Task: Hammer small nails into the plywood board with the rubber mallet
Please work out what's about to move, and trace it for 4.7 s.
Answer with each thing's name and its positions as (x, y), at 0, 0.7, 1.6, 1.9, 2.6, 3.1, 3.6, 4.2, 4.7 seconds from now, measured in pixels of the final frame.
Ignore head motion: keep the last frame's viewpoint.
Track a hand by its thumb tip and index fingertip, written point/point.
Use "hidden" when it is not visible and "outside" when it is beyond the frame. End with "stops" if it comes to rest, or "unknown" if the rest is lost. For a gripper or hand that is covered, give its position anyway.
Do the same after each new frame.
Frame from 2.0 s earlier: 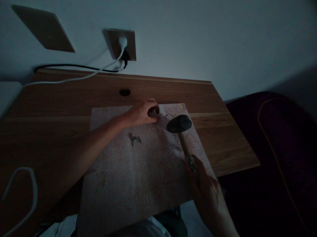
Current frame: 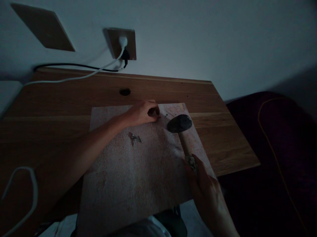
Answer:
rubber mallet with wooden handle: (184, 144) (184, 144) (184, 144) (184, 144) (184, 144) (184, 144) (183, 144) (177, 136) (178, 145)
small metal nail: (158, 115) (159, 115) (157, 115) (157, 114) (157, 114) (157, 114) (148, 104) hidden hidden
left hand: (156, 118)/(157, 116) (157, 117)/(162, 111) (156, 117)/(162, 113) (156, 117)/(162, 114) (157, 117)/(162, 112) (155, 117)/(162, 113) (146, 104)/(152, 103) (137, 113)/(141, 110) (138, 139)/(141, 127)
right hand: (188, 169)/(187, 154) (189, 169)/(188, 155) (190, 168)/(188, 154) (188, 168)/(188, 155) (189, 168)/(187, 155) (188, 170)/(187, 155) (189, 166)/(187, 155) (177, 157)/(178, 148) (181, 167)/(182, 157)

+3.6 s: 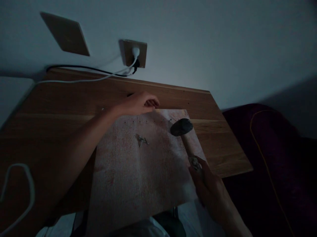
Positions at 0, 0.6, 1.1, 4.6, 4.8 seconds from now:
rubber mallet with wooden handle: (188, 146) (183, 138) (183, 147) (187, 149) (187, 149)
small metal nail: hidden hidden (145, 141) (157, 119) (157, 118)
left hand: (154, 108)/(159, 107) (144, 115)/(148, 113) (144, 140)/(147, 129) (155, 122)/(157, 120) (156, 121)/(154, 119)
right hand: (193, 167)/(189, 158) (183, 158)/(182, 150) (185, 167)/(184, 159) unknown

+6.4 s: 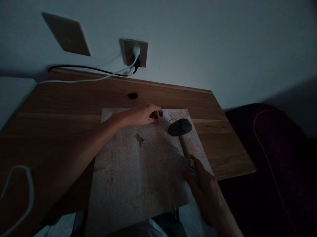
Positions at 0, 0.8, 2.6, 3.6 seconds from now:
rubber mallet with wooden handle: (185, 147) (170, 137) (182, 145) (182, 144)
left hand: (157, 120)/(161, 119) (153, 125)/(163, 112) (155, 119)/(153, 123) (156, 118)/(154, 122)
right hand: (185, 167)/(184, 155) (171, 158)/(171, 141) (180, 165)/(181, 153) (181, 163)/(181, 152)

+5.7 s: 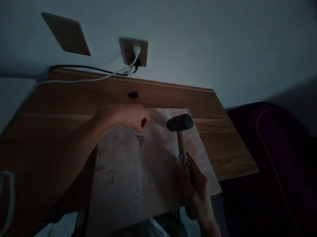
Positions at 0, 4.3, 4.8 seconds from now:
small metal nail: (142, 128) (151, 119) (152, 121)
left hand: (138, 128)/(141, 132) (151, 120)/(145, 122) (151, 121)/(146, 121)

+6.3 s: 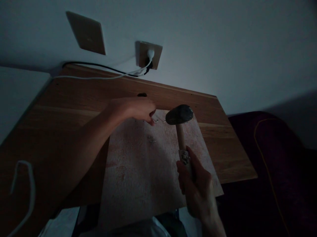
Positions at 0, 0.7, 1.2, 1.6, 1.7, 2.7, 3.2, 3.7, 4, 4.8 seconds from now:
rubber mallet with wooden handle: (181, 138) (184, 146) (185, 146) (185, 145) (185, 145) (185, 145) (185, 145) (185, 145) (185, 145) hidden
small metal nail: hidden (153, 135) (150, 112) (152, 117) (152, 117) (153, 118) (156, 121) stops
left hand: (152, 124)/(147, 121) (149, 135)/(151, 137) (146, 114)/(147, 116) (147, 120)/(149, 122) (148, 120)/(149, 122) (148, 121)/(150, 120) (156, 120)/(145, 119) (152, 122)/(146, 122) stops
right hand: (179, 162)/(180, 147) (183, 167)/(183, 154) (183, 168)/(184, 154) unknown

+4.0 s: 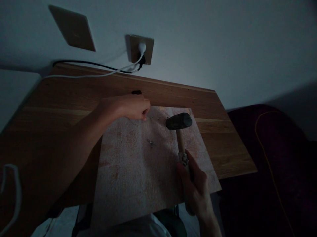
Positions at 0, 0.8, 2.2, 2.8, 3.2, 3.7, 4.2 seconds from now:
rubber mallet with wooden handle: (181, 142) hidden (180, 141) (166, 134) (170, 138) (187, 142) (188, 142)
small metal nail: hidden (151, 142) (151, 142) (151, 142) (151, 142) (153, 145) (155, 136)
left hand: (144, 119)/(140, 119) (146, 119)/(141, 119) (144, 116)/(145, 120) (142, 101)/(136, 104) (141, 105)/(137, 105) (150, 145)/(152, 144) (151, 136)/(152, 139)

